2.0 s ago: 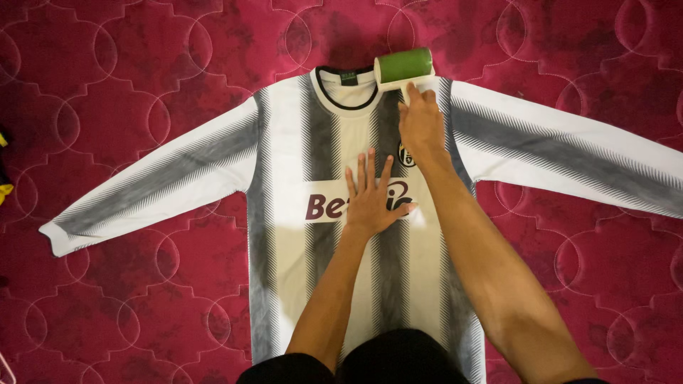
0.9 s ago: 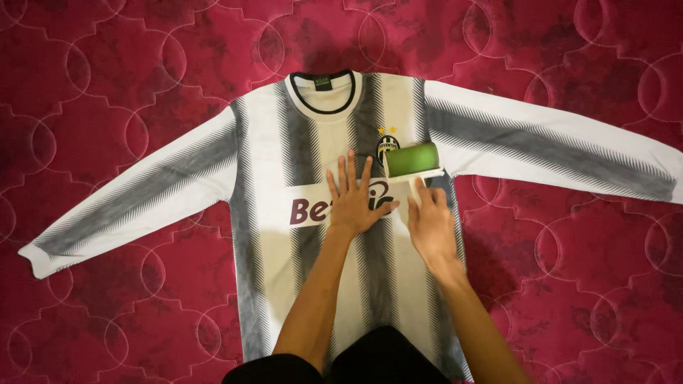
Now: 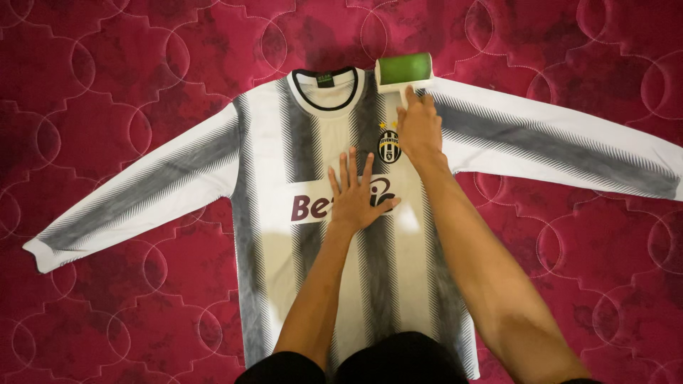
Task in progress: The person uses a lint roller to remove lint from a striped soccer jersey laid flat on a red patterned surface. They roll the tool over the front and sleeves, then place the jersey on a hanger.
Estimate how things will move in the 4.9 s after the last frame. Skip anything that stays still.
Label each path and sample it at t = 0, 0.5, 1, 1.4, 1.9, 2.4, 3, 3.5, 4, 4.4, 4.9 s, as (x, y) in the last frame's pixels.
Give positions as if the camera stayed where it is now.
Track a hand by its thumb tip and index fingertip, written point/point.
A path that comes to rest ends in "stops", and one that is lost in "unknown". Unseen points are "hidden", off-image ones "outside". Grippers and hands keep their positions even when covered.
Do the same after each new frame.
green lint roller with white handle: (406, 76) (415, 126) (428, 177) (443, 208) (487, 282) (502, 335) (506, 378) (500, 381) (554, 343) (558, 280) (559, 274)
left hand: (400, 203)/(367, 154) (401, 202)/(368, 151) (401, 205)/(369, 154) (403, 212)/(380, 173) (424, 331)/(398, 296) (429, 363)/(402, 324) (425, 374)/(400, 331) (417, 372)/(392, 329) (435, 366)/(414, 327) (496, 320)/(475, 286) (533, 243)/(522, 209)
right hand: (401, 109)/(410, 85) (416, 163)/(422, 140) (438, 218)/(441, 194) (456, 252)/(459, 228) (499, 337)/(509, 314) outside/(527, 373) outside outside outside (572, 334)/(593, 321) outside

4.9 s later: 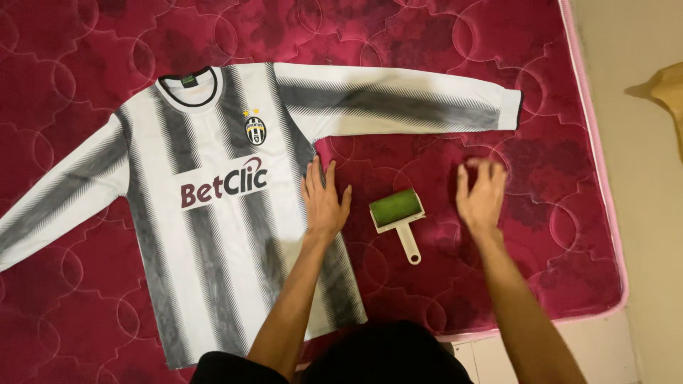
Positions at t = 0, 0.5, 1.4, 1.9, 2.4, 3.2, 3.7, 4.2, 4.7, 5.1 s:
green lint roller with white handle: (398, 215) (398, 215) (403, 216) (392, 196) (325, 119) (337, 143) (333, 134) (349, 148) (316, 119) (310, 114)
left hand: (349, 189)/(331, 162) (354, 160)/(334, 132) (325, 169)/(306, 146) (322, 173)/(302, 149) (322, 176)/(309, 150) (319, 175)/(306, 150) (307, 168)/(293, 148) (293, 153)/(270, 130) stops
right hand: (463, 170)/(471, 164) (449, 126)/(472, 104) (393, 234)/(430, 212) (390, 216)/(403, 203) (324, 137)/(327, 124) (336, 159)/(339, 148) (331, 151)/(335, 141) (346, 166)/(351, 152) (313, 136)/(315, 123) (309, 133)/(310, 118)

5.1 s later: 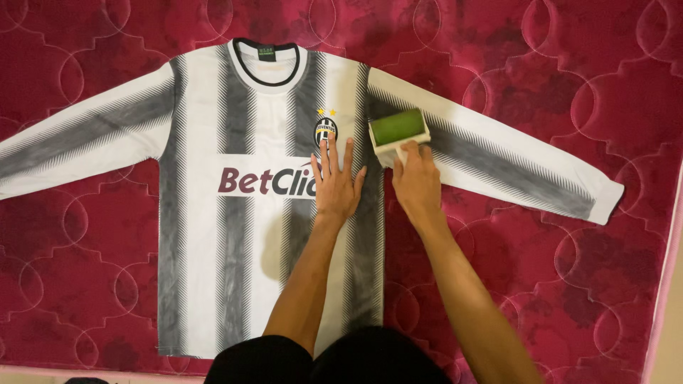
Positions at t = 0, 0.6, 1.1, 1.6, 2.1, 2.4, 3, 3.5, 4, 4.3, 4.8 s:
green lint roller with white handle: (399, 133) (392, 96) (393, 95) (390, 56) (420, 125) (419, 140) (408, 87) (408, 81) (412, 109) (416, 131) (421, 145)
right hand: (398, 161)/(405, 146) (386, 124)/(395, 108) (386, 123)/(395, 107) (387, 86)/(396, 68) (418, 155)/(427, 139) (417, 170)/(424, 155) (403, 115)/(411, 100) (402, 110)/(410, 96) (407, 139)/(414, 124) (412, 161)/(420, 145) (417, 174)/(425, 157)

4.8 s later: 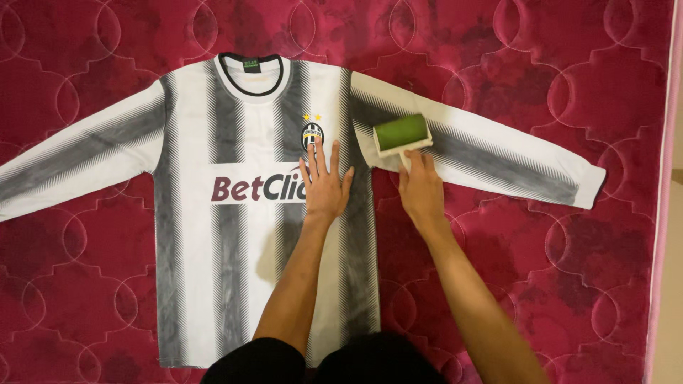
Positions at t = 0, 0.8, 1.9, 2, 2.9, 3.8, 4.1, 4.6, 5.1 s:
green lint roller with white handle: (402, 139) (408, 165) (439, 203) (449, 192) (439, 136) (429, 98) (424, 91) (431, 130) (436, 133)
left hand: (351, 170)/(334, 141) (374, 188)/(372, 157) (377, 188)/(382, 160) (384, 183)/(388, 156) (398, 182)/(396, 149) stops
right hand: (402, 166)/(407, 149) (407, 193)/(413, 178) (443, 231)/(449, 216) (450, 220)/(457, 203) (438, 162)/(445, 149) (425, 127)/(432, 112) (421, 118)/(428, 105) (426, 156)/(433, 143) (432, 161)/(441, 146)

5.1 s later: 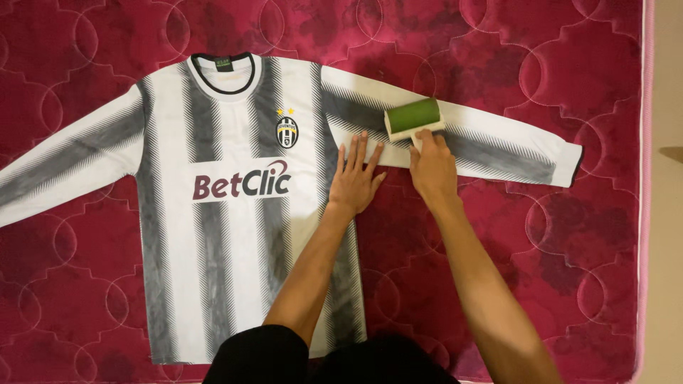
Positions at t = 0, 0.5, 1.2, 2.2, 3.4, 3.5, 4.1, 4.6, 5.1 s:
green lint roller with white handle: (414, 122) (427, 156) (443, 188) (452, 123) (452, 131) (456, 145) (461, 152) (464, 159) (472, 185)
left hand: (385, 175)/(380, 142) (385, 178)/(387, 146) (393, 182)/(393, 152) (425, 185)/(422, 153) stops
right hand: (412, 149)/(419, 134) (425, 181)/(431, 168) (443, 214)/(449, 200) (450, 148)/(456, 135) (450, 159)/(456, 145) (454, 173)/(459, 159) (460, 180)/(465, 166) (462, 186)/(468, 173) (472, 210)/(479, 197)

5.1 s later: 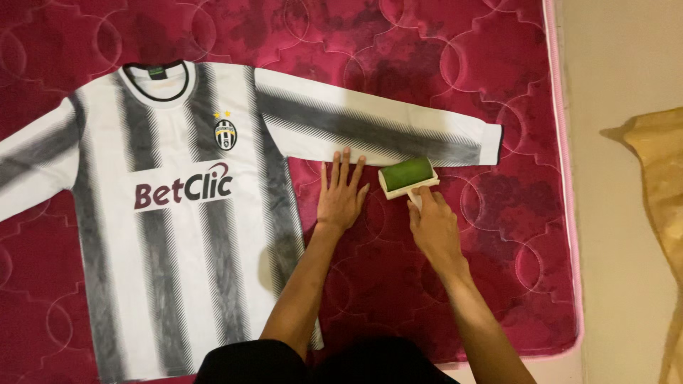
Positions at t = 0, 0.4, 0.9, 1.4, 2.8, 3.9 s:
green lint roller with white handle: (409, 180) (437, 169) (419, 127) (420, 130) (431, 167) (445, 226)
left hand: (368, 186)/(362, 155) (368, 185)/(361, 153) (392, 185)/(387, 153) (393, 187)/(388, 156) (393, 190)/(389, 158) (392, 194)/(389, 162)
right hand: (411, 204)/(416, 192) (440, 194)/(445, 179) (419, 151)/(424, 139) (419, 155)/(425, 142) (432, 192)/(437, 180) (458, 241)/(462, 238)

